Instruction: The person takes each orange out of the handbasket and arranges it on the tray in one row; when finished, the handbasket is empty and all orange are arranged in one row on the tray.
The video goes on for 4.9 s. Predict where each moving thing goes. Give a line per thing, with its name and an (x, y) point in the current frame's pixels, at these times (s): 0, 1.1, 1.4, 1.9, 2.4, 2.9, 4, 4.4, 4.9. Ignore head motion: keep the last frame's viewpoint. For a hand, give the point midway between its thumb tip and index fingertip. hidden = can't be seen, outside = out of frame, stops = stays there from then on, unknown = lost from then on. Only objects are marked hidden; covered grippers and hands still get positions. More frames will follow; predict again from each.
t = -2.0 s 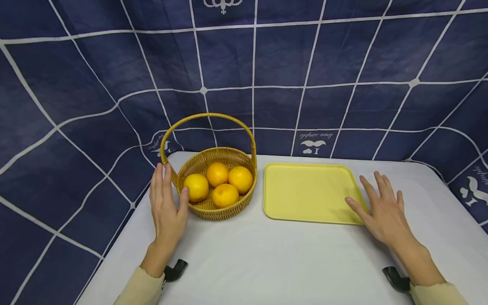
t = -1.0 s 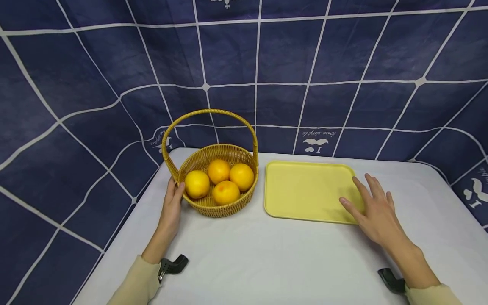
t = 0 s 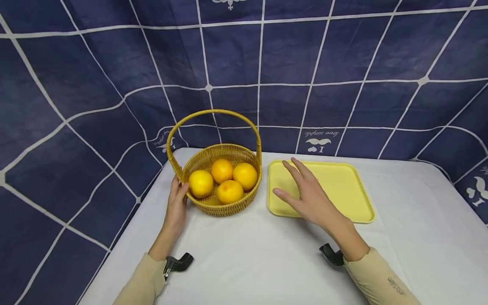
orange: (230, 192) (230, 192) (228, 193) (226, 192) (226, 189) (246, 178) (277, 169) (276, 176) (275, 171)
right hand: (278, 177) (217, 187) (217, 192) (218, 192) (218, 188) (237, 176) (271, 166) (270, 176) (271, 170)

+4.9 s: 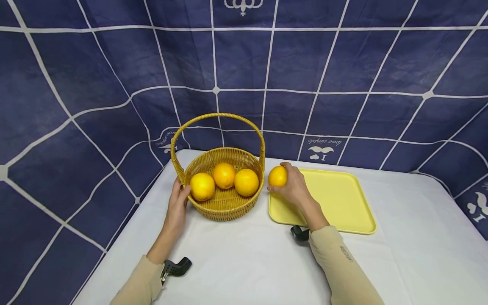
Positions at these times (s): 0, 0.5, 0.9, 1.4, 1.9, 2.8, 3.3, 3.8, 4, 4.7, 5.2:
orange: (246, 182) (246, 182) (246, 182) (246, 182) (246, 182) (243, 182) (242, 180) (253, 177) (265, 176) (303, 169) (304, 179)
right hand: (274, 176) (275, 169) (270, 165) (256, 168) (246, 175) (238, 182) (236, 181) (248, 177) (260, 175) (302, 166) (306, 175)

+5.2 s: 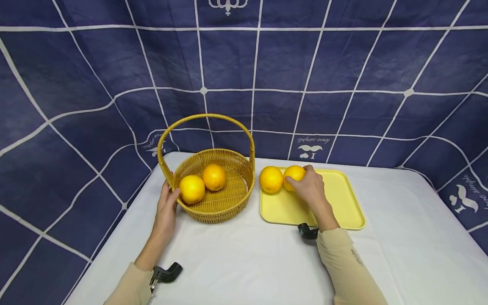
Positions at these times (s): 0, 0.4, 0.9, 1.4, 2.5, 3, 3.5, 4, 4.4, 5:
right hand: (296, 173) (296, 173) (295, 171) (293, 160) (250, 176) (238, 180) (234, 183) (231, 182) (220, 175) (206, 175)

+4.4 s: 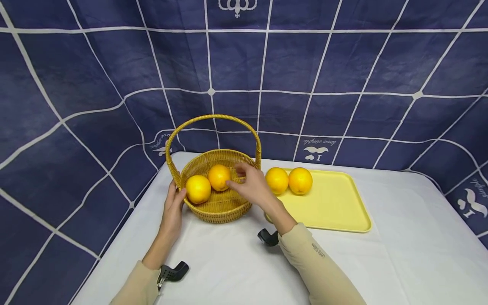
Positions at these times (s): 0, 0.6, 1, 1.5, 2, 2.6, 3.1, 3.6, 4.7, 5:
orange: (220, 178) (219, 178) (220, 178) (232, 176) (265, 178) (309, 171) (325, 172) (326, 179) (325, 186) (325, 186)
right hand: (227, 175) (213, 175) (213, 179) (225, 176) (259, 178) (305, 169) (322, 171) (324, 177) (322, 168) (312, 167)

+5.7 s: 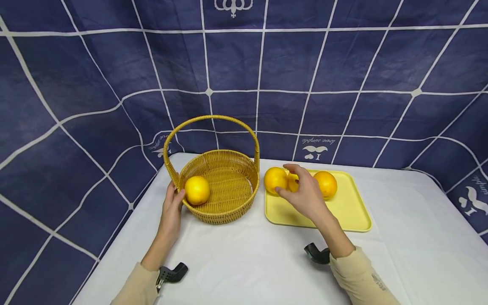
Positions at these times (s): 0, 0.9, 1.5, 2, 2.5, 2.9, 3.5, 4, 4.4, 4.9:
orange: (197, 190) (197, 190) (197, 190) (196, 189) (196, 192) (202, 188) (232, 183) (270, 184) (310, 183) (341, 176)
right hand: (278, 179) (224, 176) (200, 178) (190, 188) (190, 193) (196, 189) (225, 183) (267, 184) (308, 182) (342, 173)

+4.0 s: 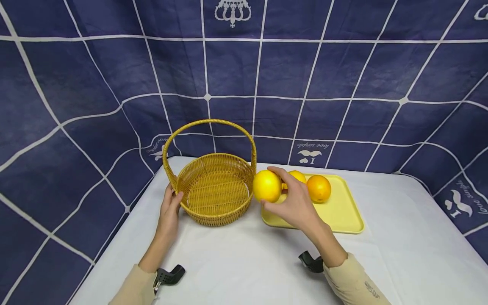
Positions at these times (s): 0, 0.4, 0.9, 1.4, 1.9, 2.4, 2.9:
orange: (267, 186) (305, 186) (334, 179) (346, 183) (343, 189) stops
right hand: (263, 187) (303, 184) (335, 176) (348, 180) (344, 187) stops

